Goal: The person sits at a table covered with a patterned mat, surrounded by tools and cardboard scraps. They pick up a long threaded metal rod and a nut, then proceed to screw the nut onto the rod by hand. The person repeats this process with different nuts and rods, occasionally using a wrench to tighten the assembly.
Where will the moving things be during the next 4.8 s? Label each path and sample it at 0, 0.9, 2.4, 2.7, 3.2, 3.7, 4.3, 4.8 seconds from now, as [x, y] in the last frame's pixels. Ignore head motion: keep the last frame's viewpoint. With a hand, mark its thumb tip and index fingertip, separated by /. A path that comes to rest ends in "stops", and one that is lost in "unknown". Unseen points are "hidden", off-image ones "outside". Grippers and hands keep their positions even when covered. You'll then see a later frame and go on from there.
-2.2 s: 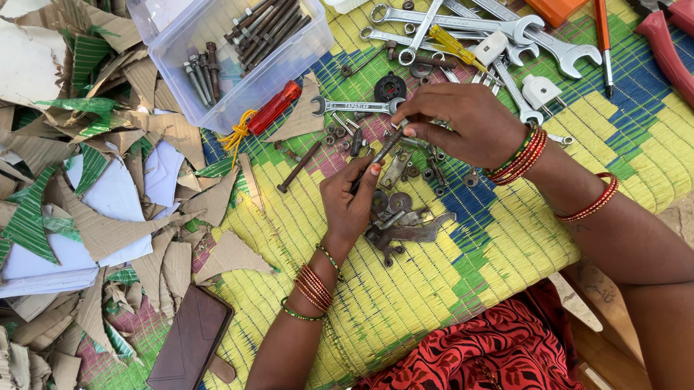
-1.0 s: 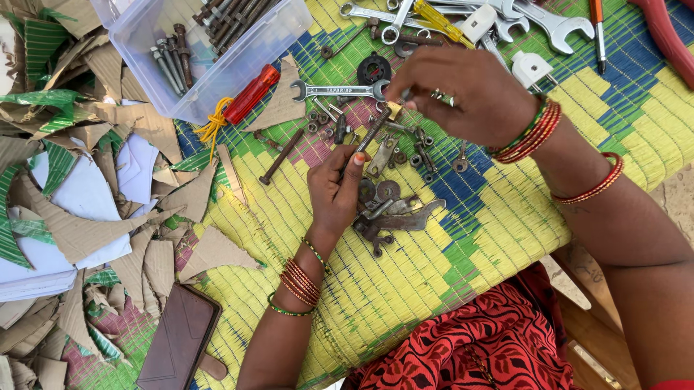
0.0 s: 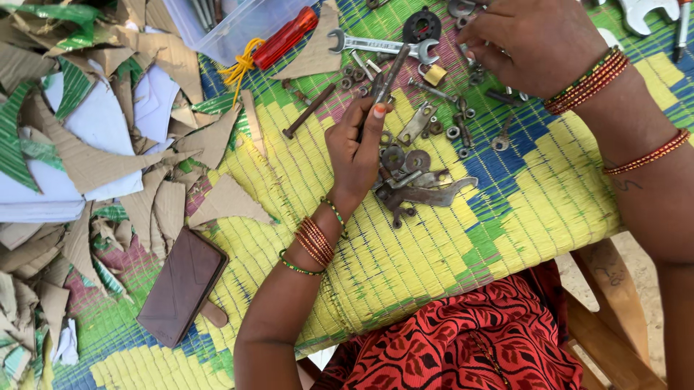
long threaded metal bolt: [387, 83] [358, 75] [361, 70] [373, 74] [403, 104] [406, 108] [406, 108] [410, 112]
dark steel hex nut: hidden hidden hidden [420, 98] [444, 70] [444, 74] [444, 76] [447, 83]
left hand: [380, 107]/[389, 106] [356, 106]/[363, 91] [357, 98]/[363, 89] [369, 101]/[372, 94] [394, 118]/[391, 111] [397, 120]/[395, 111] stops
right hand: [469, 54]/[472, 41] [419, 112]/[415, 94] [403, 143]/[383, 141] [425, 102]/[420, 91] [449, 85]/[466, 68] [449, 91]/[463, 67] [446, 93]/[442, 65] [446, 79]/[464, 70]

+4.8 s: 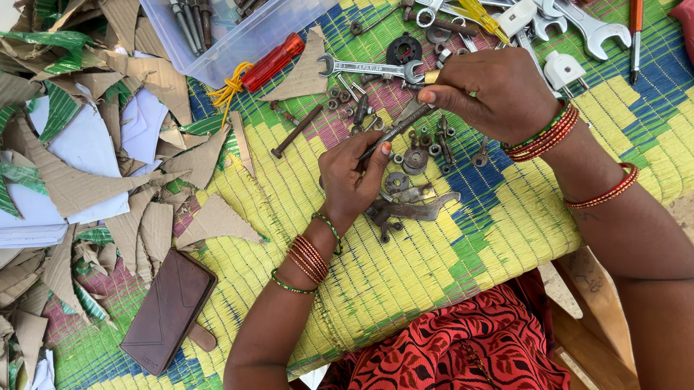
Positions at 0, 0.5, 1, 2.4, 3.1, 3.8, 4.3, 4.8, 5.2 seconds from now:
right hand: [426, 101]/[442, 92] [433, 108]/[423, 88] [437, 108]/[425, 69] [427, 98]/[423, 56] [429, 93]/[423, 67] [434, 90]/[423, 61] [423, 102]/[416, 66] [422, 110]/[413, 84] [424, 109]/[413, 77]

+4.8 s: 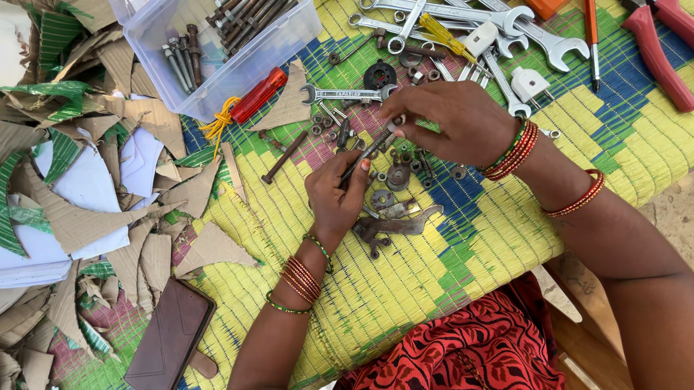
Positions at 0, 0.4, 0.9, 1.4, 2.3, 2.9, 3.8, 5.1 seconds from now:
dark steel hex nut: [391, 128] [390, 130] [388, 128] [384, 136] [382, 133] [380, 134] [381, 136] [373, 151]
right hand: [396, 133]/[385, 110] [398, 131]/[385, 103] [395, 138]/[382, 97] [393, 137]/[379, 101] [391, 138]/[374, 102] [384, 150]/[371, 100] [383, 153]/[378, 116] [376, 162]/[385, 130]

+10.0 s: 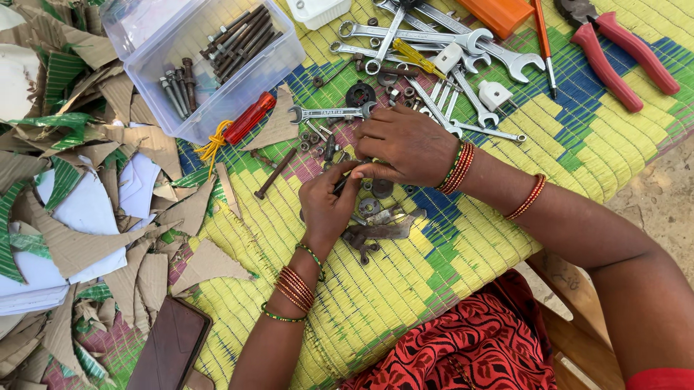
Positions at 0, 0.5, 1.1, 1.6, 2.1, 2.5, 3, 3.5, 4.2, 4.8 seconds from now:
left hand: [359, 170]/[357, 162] [357, 172]/[353, 162] [353, 174]/[336, 158] [355, 174]/[338, 157] [355, 173]/[336, 157] [354, 172]/[336, 157] [354, 172]/[336, 158] [353, 171]/[334, 155] [354, 173]/[329, 147] [354, 171]/[328, 146]
right hand: [357, 178]/[369, 153] [354, 180]/[364, 148] [351, 183]/[352, 147] [348, 186]/[348, 147] stops

